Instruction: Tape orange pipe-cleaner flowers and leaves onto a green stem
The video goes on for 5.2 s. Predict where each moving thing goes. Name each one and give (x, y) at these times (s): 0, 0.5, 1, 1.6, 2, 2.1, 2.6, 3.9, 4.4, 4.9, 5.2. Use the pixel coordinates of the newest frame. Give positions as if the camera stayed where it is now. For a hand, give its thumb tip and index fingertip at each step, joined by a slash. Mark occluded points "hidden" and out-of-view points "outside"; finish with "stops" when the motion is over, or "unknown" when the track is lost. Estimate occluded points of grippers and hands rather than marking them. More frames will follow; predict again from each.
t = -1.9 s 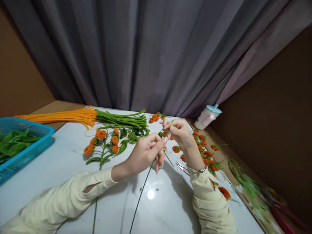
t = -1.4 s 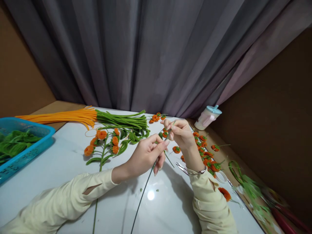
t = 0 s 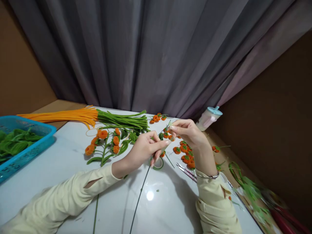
long green wire stem: (146, 178) (153, 176) (150, 175) (153, 175) (153, 175) (153, 175) (153, 175) (153, 175) (153, 175) (152, 176) (150, 176)
left hand: (172, 141)/(158, 145) (170, 137)/(164, 143) (168, 134)/(165, 137) (169, 132)/(163, 139) (167, 132)/(163, 139) (168, 133)/(163, 140) (167, 133)/(164, 141) (167, 134)/(164, 141) (167, 134)/(165, 141) (163, 134)/(162, 122) (161, 134)/(166, 125)
right hand: (170, 128)/(170, 131) (170, 128)/(169, 131) (168, 127)/(167, 129) (166, 124)/(164, 127) (168, 122)/(167, 126) (167, 123)/(166, 126) (165, 123)/(164, 127) (166, 122)/(164, 126) (166, 122)/(164, 126) (164, 121)/(162, 124) (164, 121)/(161, 124)

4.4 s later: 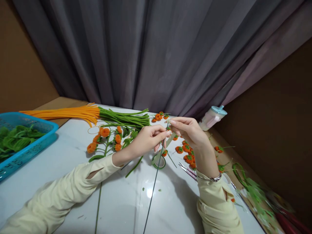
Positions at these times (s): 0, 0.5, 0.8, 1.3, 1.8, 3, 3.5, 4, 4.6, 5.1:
long green wire stem: (156, 175) (154, 176) (153, 176) (154, 176) (154, 176) (151, 176) (151, 176) (150, 176) (146, 177) (150, 177)
left hand: (171, 133)/(168, 140) (166, 133)/(165, 121) (164, 133)/(170, 124) (166, 133)/(169, 122) (167, 134)/(170, 122) (166, 133)/(173, 124) (168, 133)/(173, 124) (169, 134)/(170, 125) (166, 132)/(172, 124) (167, 131)/(173, 123)
right hand: (169, 121)/(167, 125) (167, 120)/(165, 123) (167, 120)/(164, 123) (170, 121)/(166, 123) (170, 122)/(165, 119) (172, 122)/(170, 123) (172, 122)/(171, 125) (170, 122)/(170, 125) (169, 122)/(168, 120) (170, 122)/(169, 118)

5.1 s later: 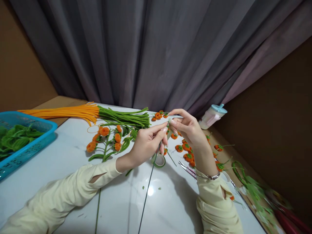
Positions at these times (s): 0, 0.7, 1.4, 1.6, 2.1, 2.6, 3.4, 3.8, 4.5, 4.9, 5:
long green wire stem: (151, 175) (154, 175) (150, 181) (133, 199) (129, 212) (131, 207) (134, 202) stops
green floral tape roll: (159, 160) (159, 160) (171, 166) (174, 168) hidden hidden (178, 164) stops
left hand: (167, 130)/(173, 122) (169, 132)/(171, 127) (182, 158)/(178, 167) (163, 181)/(159, 190) (158, 174)/(158, 179) (153, 173)/(154, 171) (151, 172)/(151, 160) (150, 172)/(151, 163) (148, 171)/(154, 161) stops
right hand: (170, 121)/(169, 117) (170, 121)/(167, 120) (203, 114)/(202, 115) (204, 122)/(205, 122) (155, 166)/(157, 165) (164, 170)/(164, 169) (156, 162)/(155, 167) (156, 160)/(156, 165) stops

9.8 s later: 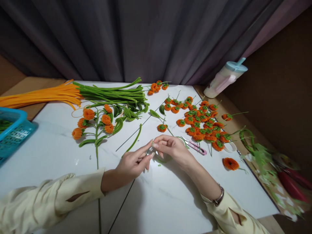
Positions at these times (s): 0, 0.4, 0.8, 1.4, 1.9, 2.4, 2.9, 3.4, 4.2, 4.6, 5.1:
long green wire stem: (132, 186) (129, 186) (123, 186) (122, 188) (123, 187) (123, 187) (123, 187) (123, 188) (126, 188) (127, 188) (129, 188)
left hand: (150, 155)/(154, 140) (151, 151)/(155, 141) (155, 149)/(156, 142) (150, 148)/(155, 142) (150, 146)/(154, 142) (149, 145)/(153, 144) (149, 147)/(149, 153) (148, 147)/(148, 154) (152, 148)/(153, 161) (151, 147)/(153, 162) (154, 149)/(153, 165)
right hand: (152, 143)/(153, 145) (153, 143)/(153, 144) (154, 142)/(155, 144) (153, 143)/(155, 146) (152, 142)/(153, 141) (151, 142)/(149, 141) (151, 143)/(150, 144) (152, 143)/(151, 146) (151, 147)/(148, 148) (153, 147)/(147, 146) (154, 150)/(150, 148)

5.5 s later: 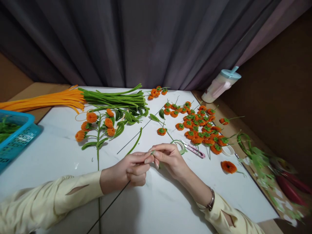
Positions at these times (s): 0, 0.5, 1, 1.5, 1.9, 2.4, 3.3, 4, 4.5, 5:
long green wire stem: (126, 187) (123, 186) (122, 187) (119, 188) (122, 189) (128, 188) (123, 192) stops
left hand: (152, 155)/(145, 163) (157, 149)/(151, 155) (156, 147)/(152, 157) (158, 152)/(151, 159) (157, 150)/(156, 163) (157, 159)/(149, 164) (162, 162)/(147, 167) (161, 158)/(152, 173) (157, 157)/(153, 169) (160, 156)/(153, 172)
right hand: (153, 153)/(149, 151) (157, 146)/(155, 150) (155, 148)/(153, 150) (157, 150)/(154, 147) (155, 153)/(152, 154) (164, 143)/(160, 144) (164, 145)/(160, 149) (163, 151)/(159, 150) (161, 150)/(157, 148) (163, 153)/(159, 153)

